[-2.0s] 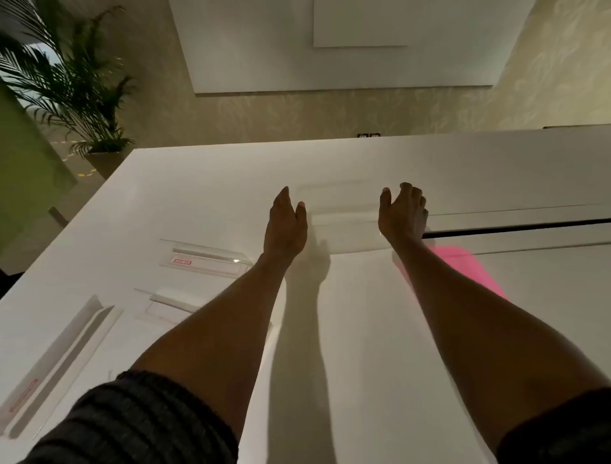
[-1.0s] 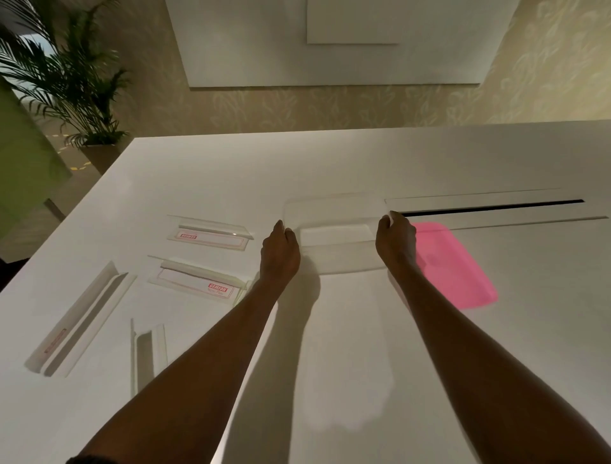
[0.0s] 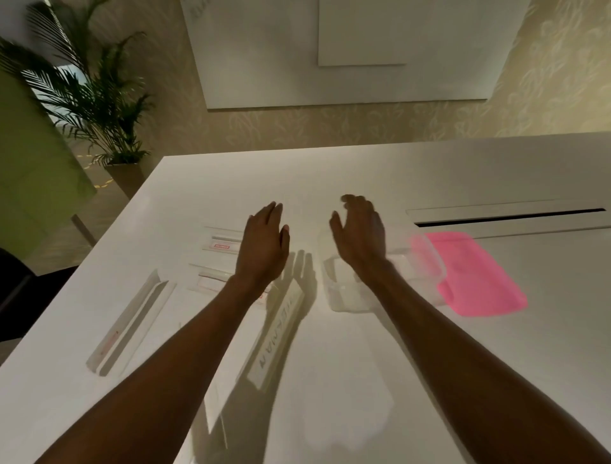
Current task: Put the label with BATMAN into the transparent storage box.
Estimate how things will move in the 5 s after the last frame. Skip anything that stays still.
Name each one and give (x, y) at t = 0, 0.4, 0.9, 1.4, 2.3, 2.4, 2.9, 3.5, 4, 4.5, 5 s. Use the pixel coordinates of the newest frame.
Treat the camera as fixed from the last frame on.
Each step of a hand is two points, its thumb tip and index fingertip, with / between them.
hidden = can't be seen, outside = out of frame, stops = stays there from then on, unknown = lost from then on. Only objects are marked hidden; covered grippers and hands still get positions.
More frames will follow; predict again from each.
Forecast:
clear label holder marked BATMAN: (225, 242) (225, 242) (244, 243) (233, 217) (248, 238) (264, 240) (336, 260) (382, 235) (373, 262) (373, 269) (375, 267)
left hand: (283, 228)/(276, 207) (235, 238)/(235, 215) (240, 236)/(244, 239) (225, 209)/(229, 214) (256, 250)/(254, 231) (268, 260)/(268, 245) (305, 252)/(313, 238) (355, 249)/(359, 223) (359, 272)/(352, 250) (354, 267)/(347, 257) (343, 262)/(345, 263)
right hand: (337, 212)/(343, 200) (266, 230)/(270, 223) (274, 240)/(267, 239) (245, 201)/(253, 193) (306, 231)/(301, 227) (318, 232)/(314, 227) (387, 237)/(382, 232) (400, 247)/(398, 228) (392, 266)/(387, 250) (395, 266)/(387, 250) (401, 258)/(399, 260)

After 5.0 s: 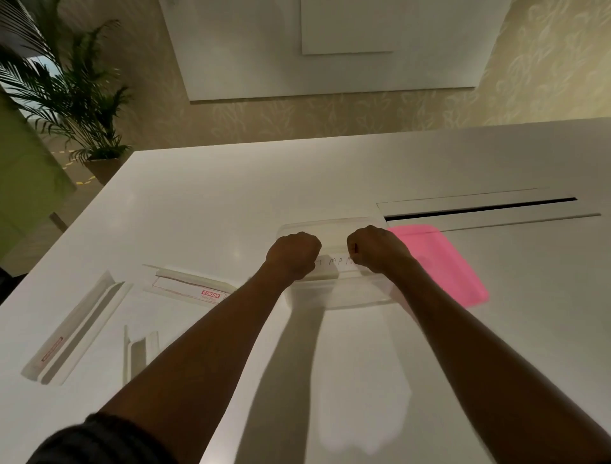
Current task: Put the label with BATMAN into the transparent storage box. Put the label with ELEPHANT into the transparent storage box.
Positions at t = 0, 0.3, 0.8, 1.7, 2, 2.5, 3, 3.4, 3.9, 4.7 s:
clear label holder marked ELEPHANT: (189, 286) (189, 286) (189, 286) (174, 285) (179, 282) (147, 247) (148, 226) (183, 218) (274, 233) (337, 239)
left hand: (302, 259)/(305, 259) (306, 244)/(306, 246) (208, 239)/(215, 226) (173, 280)/(185, 266) (176, 267)/(186, 268) (147, 238)/(152, 244) (173, 244)/(173, 232) (213, 235)/(213, 216) (218, 219)/(245, 223) (312, 251)/(316, 229)
right hand: (360, 253)/(359, 256) (351, 245)/(354, 248) (258, 226)/(264, 230) (191, 279)/(193, 270) (201, 268)/(201, 271) (171, 202)/(177, 208) (222, 221)/(221, 227) (252, 222)/(252, 216) (335, 220)/(329, 215) (354, 248)/(355, 232)

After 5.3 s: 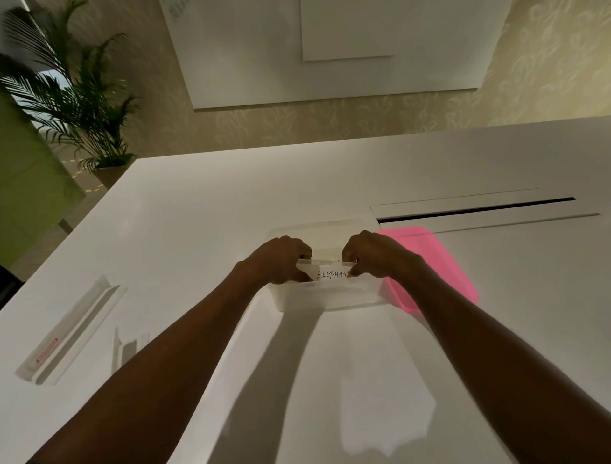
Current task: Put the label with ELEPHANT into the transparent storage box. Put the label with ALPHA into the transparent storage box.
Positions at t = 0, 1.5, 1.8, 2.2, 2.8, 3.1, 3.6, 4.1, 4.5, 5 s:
clear label holder marked ELEPHANT: (329, 273) hidden hidden hidden hidden (334, 284) stops
clear label holder marked ALPHA: (71, 331) (71, 331) (71, 331) (71, 331) (60, 332) (46, 309) (51, 290) (130, 266) (211, 257) (300, 236)
left hand: (308, 279)/(303, 266) (235, 241)/(236, 232) (140, 266)/(140, 254) (68, 306)/(64, 291) (51, 327)/(55, 333) (55, 312)/(53, 295) (33, 296)/(62, 289) (96, 285)/(117, 270) (178, 275)/(190, 262) (281, 247)/(272, 235)
right hand: (352, 275)/(353, 264) (276, 231)/(277, 233) (165, 254)/(172, 248) (72, 294)/(81, 281) (66, 305)/(69, 302) (76, 289)/(78, 287) (91, 267)/(91, 264) (175, 240)/(193, 233) (248, 239)/(262, 233) (333, 239)/(343, 229)

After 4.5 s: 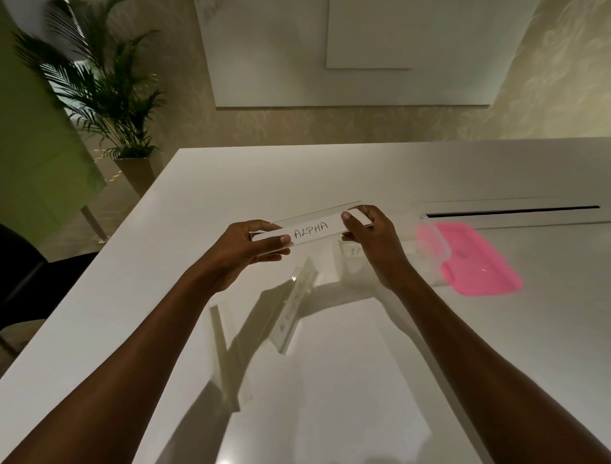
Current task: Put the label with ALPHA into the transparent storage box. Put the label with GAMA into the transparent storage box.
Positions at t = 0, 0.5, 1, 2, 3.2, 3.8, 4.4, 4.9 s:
clear label holder marked ALPHA: (310, 228) (381, 216) (390, 224) (383, 245) hidden (380, 246) stops
clear label holder marked GAMA: (227, 356) (227, 356) (227, 356) (227, 356) (227, 356) (227, 356) (210, 352) (201, 314)
left hand: (286, 240)/(285, 232) (368, 223)/(355, 214) (378, 227)/(370, 216) (351, 236)/(349, 238) (304, 244)/(301, 235) (195, 294)/(195, 283) (188, 320)/(190, 305) (174, 290)/(188, 283)
right hand: (343, 214)/(346, 212) (406, 222)/(412, 214) (402, 238)/(410, 228) (408, 237)/(404, 226) (335, 240)/(336, 242) (201, 311)/(212, 302) (204, 316)/(210, 316) (215, 286)/(221, 284)

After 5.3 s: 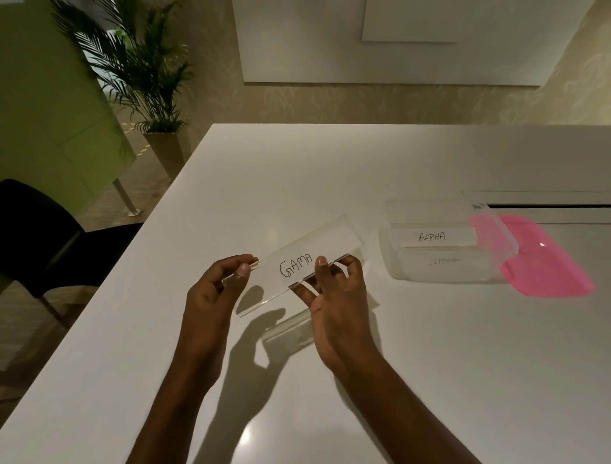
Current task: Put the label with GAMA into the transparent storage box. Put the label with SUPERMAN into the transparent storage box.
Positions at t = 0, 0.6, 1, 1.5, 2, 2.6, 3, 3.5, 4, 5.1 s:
clear label holder marked GAMA: (298, 267) (350, 256) (434, 257) (467, 211) (447, 233) (439, 251) (437, 256) stops
left hand: (246, 266)/(255, 260) (311, 243)/(312, 251) (409, 240)/(395, 245) (462, 215)/(438, 197) (442, 238)/(430, 222) (428, 253)/(416, 242) (420, 244)/(411, 243) (419, 242)/(423, 238) (386, 229)/(382, 216) (344, 277)/(344, 283)
right hand: (318, 259)/(325, 258) (443, 245)/(433, 235) (492, 245)/(478, 239) (490, 222)/(490, 212) (467, 247)/(473, 235) (462, 245)/(457, 237) (467, 242)/(460, 241) (477, 241)/(471, 243) (411, 226)/(410, 219) (352, 282)/(346, 263)

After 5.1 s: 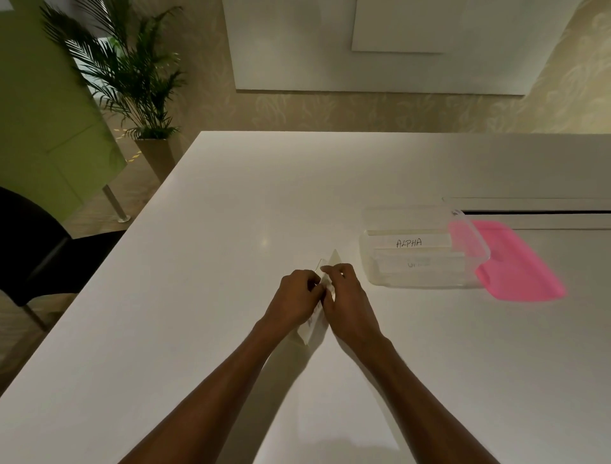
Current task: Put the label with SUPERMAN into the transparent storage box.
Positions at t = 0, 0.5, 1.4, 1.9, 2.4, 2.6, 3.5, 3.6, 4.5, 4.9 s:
clear label holder marked SUPERMAN: (319, 298) (312, 272) (324, 256) (351, 276) (401, 252) (415, 224) (412, 241) (412, 241) (418, 238) (416, 236)
left hand: (321, 283)/(321, 289) (300, 262)/(306, 272) (274, 262)/(293, 272) (328, 293)/(330, 271) (373, 268)/(376, 232) (389, 238)/(394, 204) (399, 241)/(392, 224) (398, 240)/(391, 227) (413, 257)/(402, 223) (409, 225)/(389, 199)
right hand: (330, 288)/(324, 269) (330, 270)/(341, 244) (377, 249)/(377, 241) (407, 261)/(403, 249) (426, 268)/(427, 226) (439, 235)/(438, 206) (430, 248)/(428, 227) (430, 246)/(428, 226) (438, 259)/(423, 221) (424, 227)/(441, 202)

